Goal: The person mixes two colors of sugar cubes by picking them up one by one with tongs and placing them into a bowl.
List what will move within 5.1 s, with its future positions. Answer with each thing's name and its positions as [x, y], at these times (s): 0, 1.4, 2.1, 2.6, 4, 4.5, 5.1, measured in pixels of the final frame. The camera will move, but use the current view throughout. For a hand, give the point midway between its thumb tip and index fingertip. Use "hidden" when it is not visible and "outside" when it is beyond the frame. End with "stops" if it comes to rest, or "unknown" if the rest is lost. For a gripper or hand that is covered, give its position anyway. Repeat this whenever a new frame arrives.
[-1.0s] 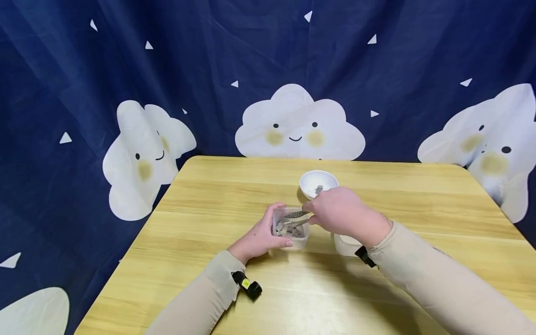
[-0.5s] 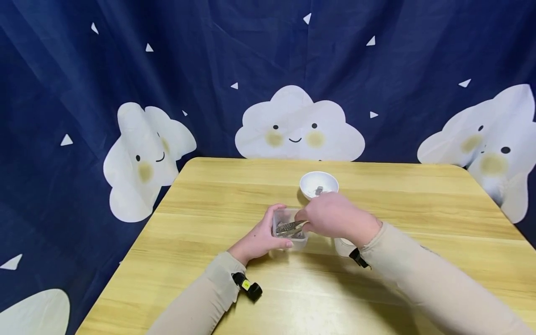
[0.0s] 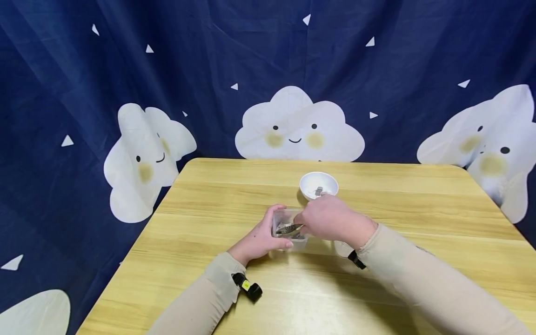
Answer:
metal tongs: [293, 228] [332, 180] [337, 182] [322, 195] [296, 222] [301, 212] [336, 191]
gray sugar cube: hidden hidden hidden hidden hidden [287, 215] [319, 192]
right hand: [302, 234] [341, 183] [343, 183] [332, 199] [301, 224] [313, 212] [347, 195]

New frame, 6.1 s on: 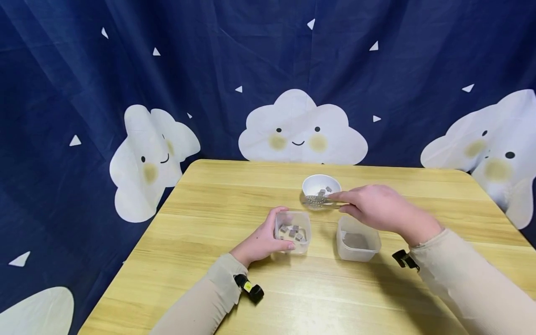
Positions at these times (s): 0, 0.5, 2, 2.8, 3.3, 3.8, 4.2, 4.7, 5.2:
metal tongs: [323, 202] [304, 217] [295, 227] [316, 199] [339, 191] [344, 189] [345, 189] [327, 198] [303, 224]
gray sugar cube: hidden hidden hidden [301, 200] [325, 191] [329, 188] hidden hidden hidden
right hand: [335, 206] [313, 221] [300, 229] [326, 204] [346, 194] [351, 192] [350, 192] [332, 200] [313, 224]

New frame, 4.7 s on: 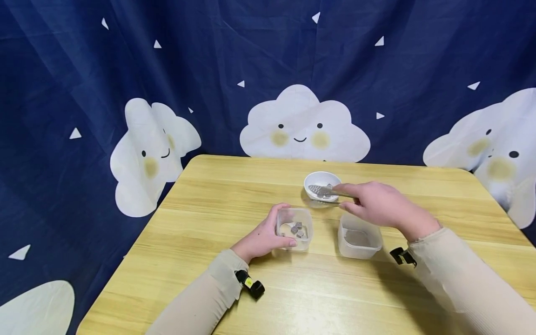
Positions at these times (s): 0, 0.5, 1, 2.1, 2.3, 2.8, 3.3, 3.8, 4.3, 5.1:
metal tongs: [330, 195] [306, 221] [301, 226] [298, 223] [296, 226] [299, 222] [326, 199] [351, 191] [353, 191] [346, 194]
gray sugar cube: hidden hidden hidden hidden hidden [284, 224] [310, 199] [336, 187] stops
right hand: [335, 198] [315, 221] [307, 228] [302, 225] [302, 228] [305, 223] [337, 205] [362, 195] [362, 195] [356, 199]

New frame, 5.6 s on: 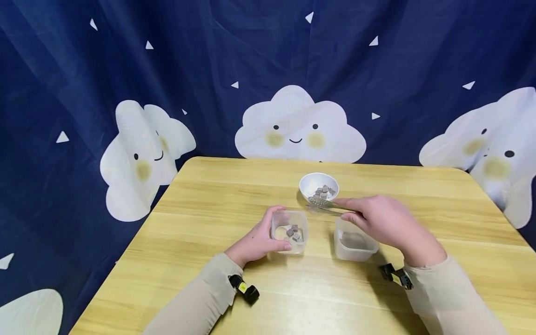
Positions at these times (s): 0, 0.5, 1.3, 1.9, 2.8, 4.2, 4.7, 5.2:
metal tongs: [327, 207] [302, 220] [291, 232] [292, 222] [293, 218] [339, 185] [330, 186] [328, 189]
gray sugar cube: hidden hidden hidden hidden [281, 220] [326, 185] [317, 186] [314, 189]
right hand: [336, 210] [313, 224] [301, 238] [299, 225] [299, 221] [348, 187] [338, 188] [336, 190]

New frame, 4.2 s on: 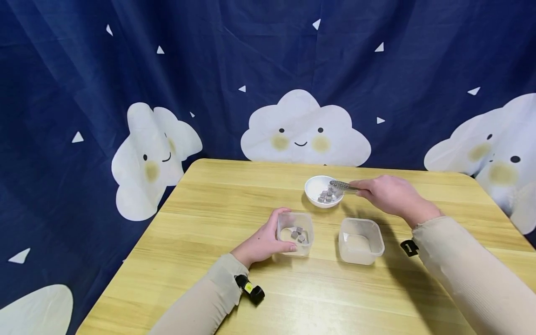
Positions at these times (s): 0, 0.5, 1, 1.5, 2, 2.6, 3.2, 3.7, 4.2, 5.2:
metal tongs: [344, 187] [335, 189] [333, 191] [333, 190] [327, 204] [308, 221] [298, 227] [297, 228] [303, 221] [324, 188]
gray sugar cube: [332, 187] [322, 189] [320, 191] hidden hidden [318, 193] [318, 193] [318, 193] [318, 193] hidden
gray sugar cube: hidden hidden hidden hidden hidden hidden hidden hidden [291, 222] [310, 189]
right hand: [353, 190] [344, 191] [342, 192] [343, 193] [338, 206] [319, 223] [305, 230] [302, 231] [309, 222] [333, 190]

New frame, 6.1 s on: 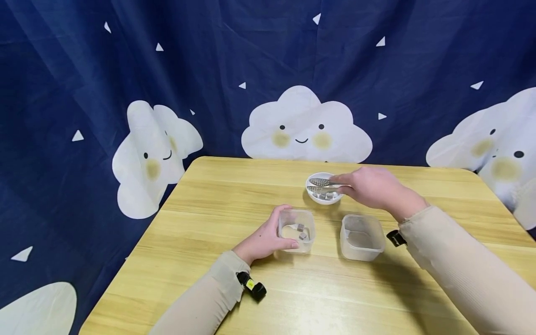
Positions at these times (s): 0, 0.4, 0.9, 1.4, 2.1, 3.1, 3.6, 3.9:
metal tongs: [326, 185] [318, 195] [307, 214] [306, 222] [297, 228] [297, 220] stops
right hand: [335, 187] [328, 197] [318, 216] [315, 225] [306, 230] [307, 222] stops

